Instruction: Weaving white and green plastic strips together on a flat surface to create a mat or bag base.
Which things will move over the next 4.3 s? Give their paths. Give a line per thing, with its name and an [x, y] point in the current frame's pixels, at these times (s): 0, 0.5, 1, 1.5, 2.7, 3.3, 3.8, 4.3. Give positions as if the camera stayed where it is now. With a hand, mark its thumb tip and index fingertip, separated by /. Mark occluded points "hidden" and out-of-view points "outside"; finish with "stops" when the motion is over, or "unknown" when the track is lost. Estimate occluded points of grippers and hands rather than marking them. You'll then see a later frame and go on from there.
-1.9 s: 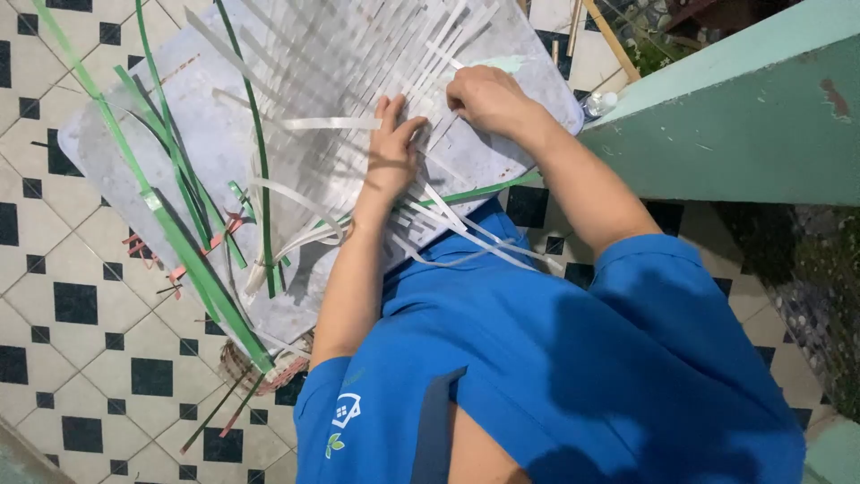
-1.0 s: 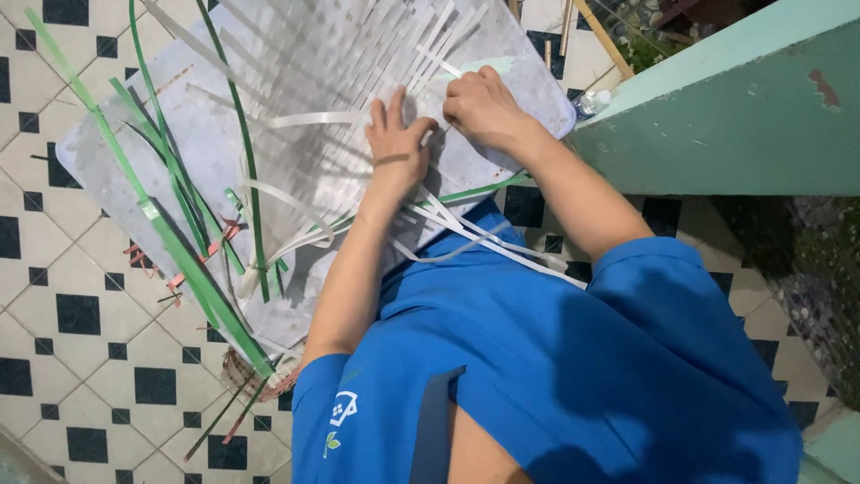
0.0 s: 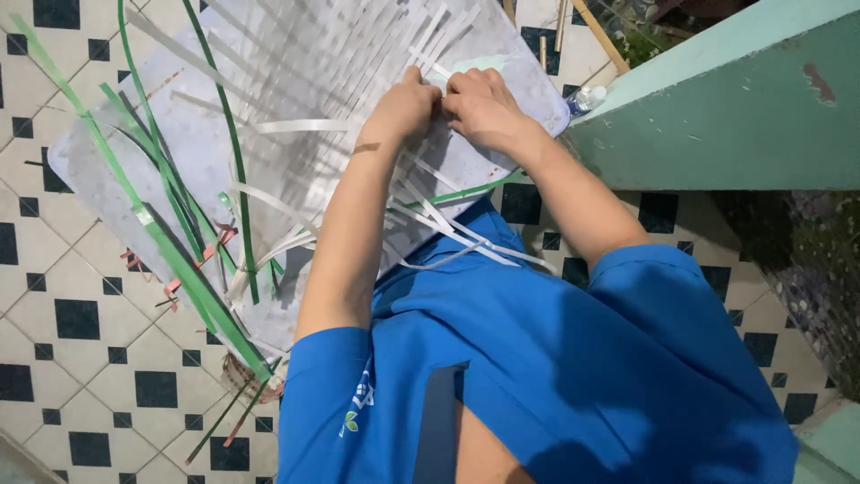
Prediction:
left hand: [433, 115]/[432, 117] [421, 117]/[424, 117] [423, 117]/[428, 117] [417, 132]/[427, 118] [412, 121]/[425, 109] [397, 152]/[400, 129] [405, 159]/[402, 125] [395, 155]/[402, 126]
right hand: [450, 122]/[451, 117] [462, 126]/[463, 131] [458, 121]/[458, 123] [465, 131]/[477, 137] [445, 107]/[442, 108] [442, 94]/[440, 97] [462, 119]/[461, 116] [448, 135]/[431, 111]

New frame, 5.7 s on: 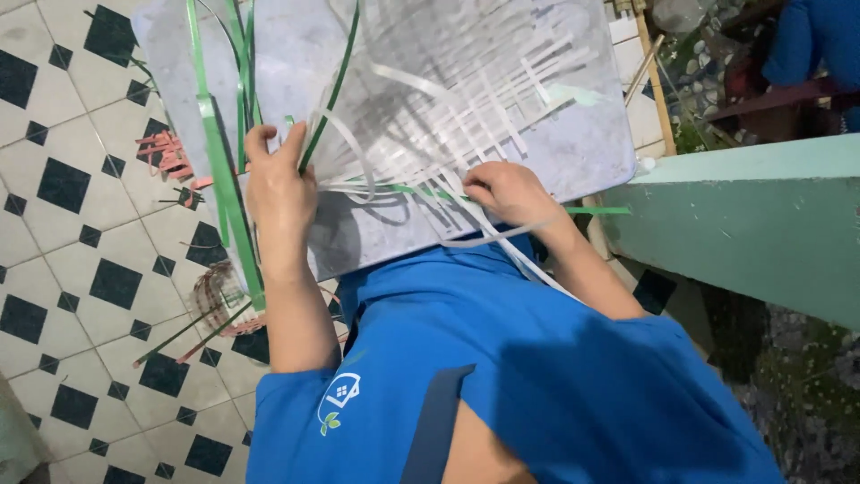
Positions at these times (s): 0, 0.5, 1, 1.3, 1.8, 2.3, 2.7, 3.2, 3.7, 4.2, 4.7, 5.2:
white woven plastic strip piece: [427, 102] [419, 100] [413, 98] [412, 87] [411, 85] [427, 84] [424, 88] [414, 87] [418, 88] [420, 88] [412, 90] [427, 88]
long green plastic strip: [450, 196] [449, 195] [449, 197] [441, 192] [511, 206] [514, 192] [500, 184] [498, 179] [501, 183] [498, 185] [502, 182] [514, 197]
left hand: [309, 173]/[302, 127] [364, 187]/[359, 180] [405, 195]/[400, 182] [390, 194]/[378, 197] [390, 171]/[393, 173] [377, 158]/[390, 141] [405, 152]/[400, 144] [397, 156]/[404, 148] [399, 152]/[415, 155] [400, 148]/[407, 176] [398, 159]/[406, 161] [417, 165]/[417, 168]
right hand: [464, 193]/[463, 185] [450, 208]/[450, 180] [449, 207]/[448, 191] [450, 204]/[432, 179] [444, 202]/[425, 172] [447, 194]/[433, 167] [445, 208]/[437, 182] [426, 184]/[414, 163] [444, 192]/[429, 171] [443, 204]/[434, 187] stops

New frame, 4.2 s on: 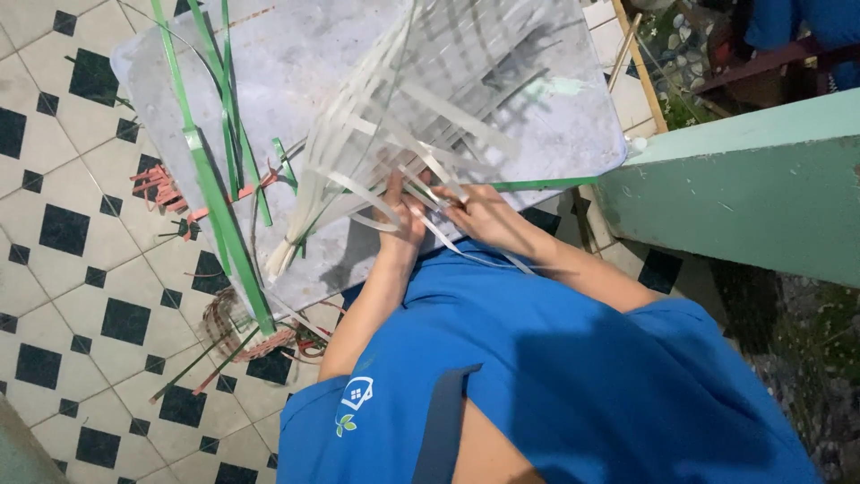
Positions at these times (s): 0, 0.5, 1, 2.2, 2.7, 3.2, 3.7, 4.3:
white woven plastic strip piece: [410, 101] [401, 102] [416, 99] [422, 98] [427, 100] [415, 100] [428, 99] [425, 97]
long green plastic strip: [497, 187] [500, 184] [513, 197] [426, 195] [427, 192] [550, 237] hidden hidden
left hand: [396, 162]/[406, 189] [395, 171]/[403, 172] [414, 174]/[414, 178] stops
right hand: [444, 213]/[434, 197] [447, 210]/[431, 193] [450, 211]/[429, 193] [440, 204]/[429, 189] [426, 192]/[412, 177] [442, 204]/[424, 186] [439, 197]/[425, 182] [432, 196]/[423, 187]

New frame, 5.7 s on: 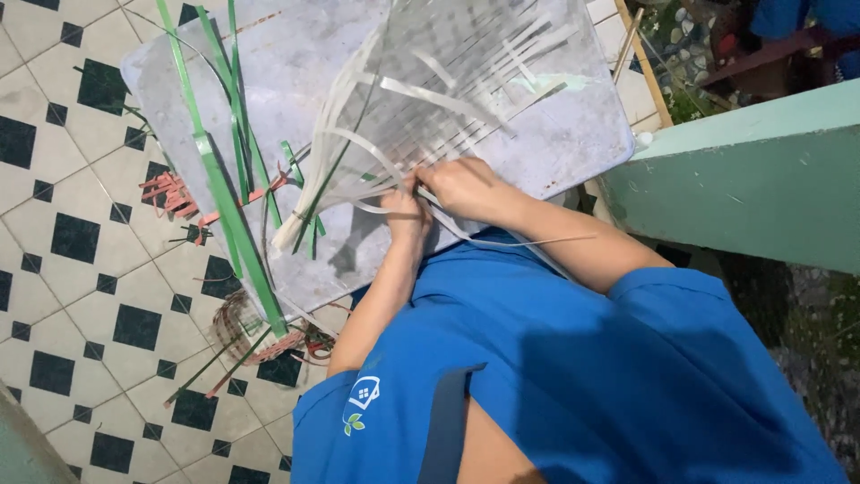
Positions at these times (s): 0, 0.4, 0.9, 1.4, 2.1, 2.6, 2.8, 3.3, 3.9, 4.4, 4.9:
long green plastic strip: hidden [368, 177] [366, 176] [559, 226] [508, 211] [510, 207] [510, 208] [509, 208] [513, 212] [509, 212] [416, 194]
left hand: [413, 167]/[411, 178] [409, 170]/[410, 177] [412, 172]/[412, 176] [412, 174]/[413, 179] [385, 166]/[393, 165] [386, 168]/[396, 161] [385, 166]/[393, 160] [395, 159]/[402, 155] [392, 177]/[396, 174] [391, 171]/[398, 166] [387, 167]/[393, 164]
right hand: [428, 186]/[422, 182] [427, 186]/[408, 173] [424, 180]/[427, 184] [427, 179]/[428, 184] [426, 182]/[412, 167] [424, 181]/[426, 187] [425, 183]/[429, 190] [430, 179]/[416, 171] [427, 185]/[420, 187] [418, 178]/[425, 179] [411, 184]/[407, 153]

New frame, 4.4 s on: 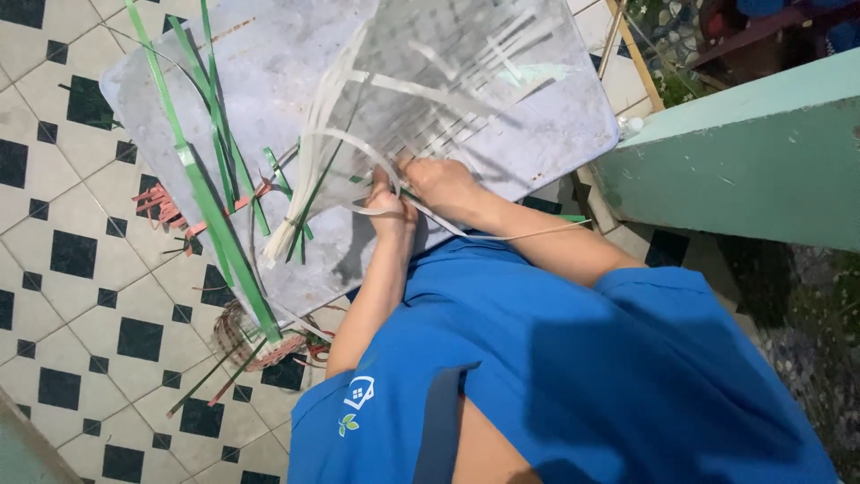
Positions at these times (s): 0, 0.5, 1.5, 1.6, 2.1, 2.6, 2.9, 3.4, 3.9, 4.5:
white woven plastic strip piece: [406, 94] [399, 97] [378, 99] [379, 98] [364, 94] [351, 98] [357, 98] [353, 90] [362, 97] [380, 102]
long green plastic strip: [500, 208] [408, 196] [509, 192] [513, 192] [482, 200] [473, 203] [488, 207] [493, 214] [506, 162] [429, 180]
left hand: [380, 174]/[387, 168] [377, 170]/[383, 167] [361, 160]/[360, 155] [359, 159]/[360, 153] [389, 185]/[385, 179] [379, 171]/[368, 155] [380, 175]/[375, 167] [382, 171]/[376, 183] [379, 171]/[376, 181] [386, 180]/[381, 179]
right hand: [407, 180]/[413, 181] [399, 186]/[393, 155] [436, 202]/[427, 188] [443, 204]/[431, 184] [452, 202]/[447, 171] [508, 216]/[489, 206] [530, 226]/[516, 211] [612, 239]/[596, 232] [619, 181]/[604, 161] [444, 187]/[426, 167]

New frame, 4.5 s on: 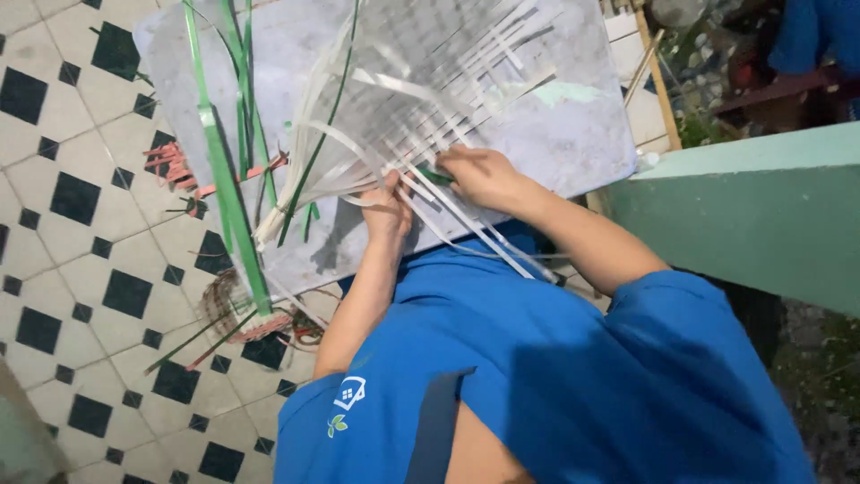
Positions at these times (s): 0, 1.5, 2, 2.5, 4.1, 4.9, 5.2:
white woven plastic strip piece: [403, 94] [433, 83] [433, 85] [435, 78] [441, 80] [431, 87] [432, 89]
long green plastic strip: [439, 177] [506, 106] [541, 69] [549, 78] [547, 81] [527, 114] [522, 119]
left hand: [397, 172]/[392, 170] [416, 161]/[390, 141] [411, 169]/[393, 190] [412, 164]/[403, 186] [412, 164]/[399, 137] [416, 168]/[399, 140] [418, 162]/[406, 143]
right hand: [453, 187]/[438, 164] [418, 147]/[416, 151] [453, 107]/[446, 109] [487, 85]/[476, 85] [435, 127]/[428, 132] [446, 141]/[435, 140] [443, 142]/[435, 139]

